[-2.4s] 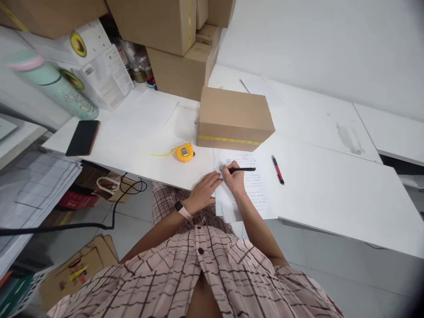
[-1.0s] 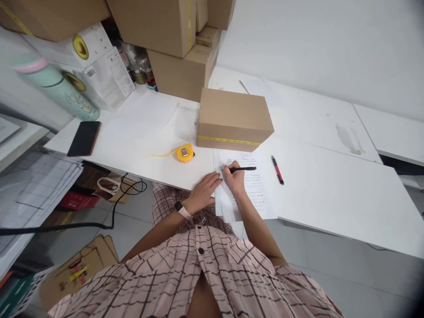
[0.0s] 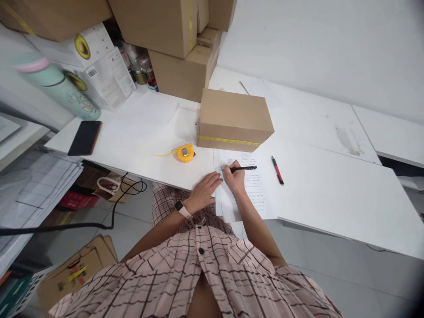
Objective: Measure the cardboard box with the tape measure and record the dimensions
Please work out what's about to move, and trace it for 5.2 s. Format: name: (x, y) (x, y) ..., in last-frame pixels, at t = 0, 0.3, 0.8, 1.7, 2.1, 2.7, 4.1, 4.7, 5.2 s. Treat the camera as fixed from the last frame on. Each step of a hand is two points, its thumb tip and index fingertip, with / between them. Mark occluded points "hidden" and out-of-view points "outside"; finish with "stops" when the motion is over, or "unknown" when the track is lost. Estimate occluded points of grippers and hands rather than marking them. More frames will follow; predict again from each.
yellow tape measure: (185, 153) (185, 153) (185, 153) (185, 153) (189, 153) (216, 133) (238, 183) (237, 168) (198, 142)
black pen: (242, 168) (242, 168) (242, 168) (253, 168) (244, 175) (252, 171) stops
left hand: (212, 195)/(223, 182) (212, 195)/(224, 182) (212, 196)/(224, 182) (207, 189)/(218, 177) (194, 160)/(193, 145) (223, 140)/(220, 118) (252, 173)/(250, 169) (251, 151)/(247, 155) (201, 135)/(196, 132)
right hand: (227, 166)/(230, 171) (226, 167)/(230, 171) (226, 167)/(230, 171) (249, 163)/(248, 164) (251, 166)/(246, 161) (260, 121)/(258, 133) (246, 85)/(249, 96) (234, 90)/(238, 96) (289, 109)/(270, 110)

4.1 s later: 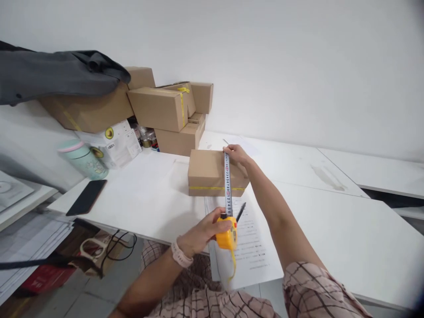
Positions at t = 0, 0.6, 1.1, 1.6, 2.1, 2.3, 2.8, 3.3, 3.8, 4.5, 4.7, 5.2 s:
yellow tape measure: (227, 232) (226, 215) (188, 194) (192, 176) (218, 224) (216, 225) (219, 223) (215, 245) (208, 260) (188, 204) (188, 201) (183, 203)
cardboard box with yellow tape: (216, 172) (216, 172) (220, 174) (221, 165) (215, 162) (214, 162) (213, 161) (213, 174) (214, 168) stops
black pen: (240, 213) (240, 213) (240, 213) (240, 213) (240, 213) (240, 213) (240, 213) (240, 213) (240, 213) (239, 218) (239, 221) (232, 216)
left hand: (231, 221)/(233, 216) (229, 200)/(230, 203) (190, 189)/(187, 185) (198, 171)/(192, 166) (225, 220)/(219, 212) (223, 222)/(218, 213) (226, 222)/(222, 214) (220, 252)/(218, 233) (210, 277)/(212, 247) (190, 211)/(188, 190) (195, 212)/(197, 199) (210, 258)/(222, 239)
right hand: (223, 148)/(227, 154) (217, 150)/(220, 153) (257, 163)/(245, 162) (234, 148)/(231, 151) (229, 138)/(229, 151) (223, 141)/(228, 150) (223, 140)/(228, 149) (220, 166)/(226, 159) (267, 189)/(250, 194) (237, 207)/(243, 207) (239, 211)/(236, 209) (223, 214)/(224, 217)

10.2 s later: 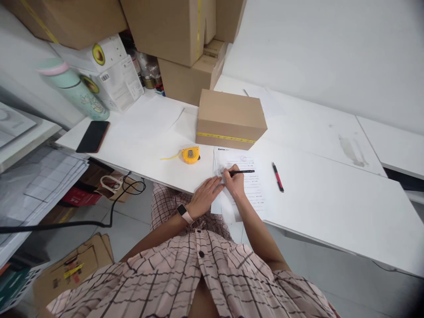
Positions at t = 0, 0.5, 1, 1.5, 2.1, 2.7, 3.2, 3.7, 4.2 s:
yellow tape measure: (191, 155) (191, 155) (191, 155) (191, 155) (191, 155) (194, 155) (221, 126) (180, 98) (183, 96)
black pen: (239, 171) (240, 171) (240, 171) (257, 179) (248, 176) (241, 173) stops
left hand: (216, 193)/(223, 185) (216, 193)/(223, 185) (216, 193)/(223, 186) (214, 192)/(223, 186) (214, 192)/(223, 186) (198, 162)/(195, 147) (228, 126)/(222, 122) (189, 90)/(185, 95) (195, 90)/(192, 96)
right hand: (226, 170)/(229, 175) (227, 170)/(230, 175) (226, 170)/(230, 175) (250, 164)/(244, 164) unknown

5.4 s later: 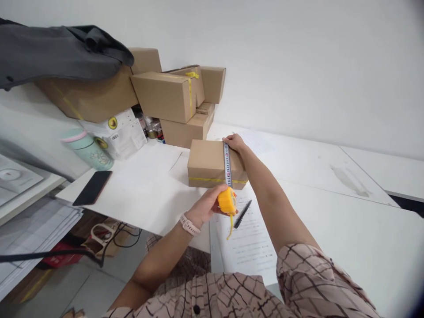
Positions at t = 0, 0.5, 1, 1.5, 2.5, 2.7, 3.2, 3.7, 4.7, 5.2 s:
yellow tape measure: (227, 201) (188, 182) (199, 188) (215, 228) (185, 232) (184, 244) (208, 227) (186, 200) stops
black pen: (242, 214) (242, 214) (242, 214) (242, 214) (242, 214) (242, 214) (242, 214) (244, 221) (275, 302) (255, 300)
left hand: (227, 186)/(233, 195) (189, 174)/(187, 172) (203, 179)/(200, 175) (221, 223)/(217, 217) (190, 237)/(188, 219) (190, 248)/(189, 228) (211, 238)/(208, 206) (204, 219)/(208, 207) (216, 258)/(224, 251) (214, 257)/(222, 240)

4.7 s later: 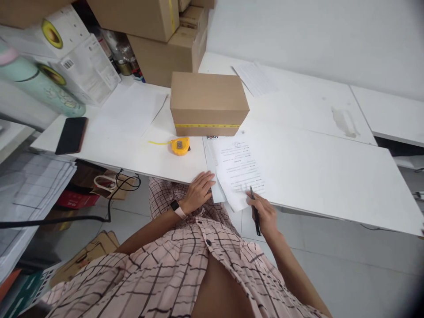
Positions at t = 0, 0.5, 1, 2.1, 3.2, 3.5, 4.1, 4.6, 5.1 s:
black pen: (255, 211) (240, 211) (239, 206) (229, 158) (230, 158) (231, 157) (231, 156) (231, 156) (238, 159)
right hand: (254, 205)/(245, 205) (240, 205)/(232, 206) (237, 204)/(234, 204) (215, 158)/(219, 163) (217, 158)/(221, 163) (218, 157)/(222, 162) (219, 156)/(222, 161) (219, 157)/(223, 161) (225, 153)/(226, 158)

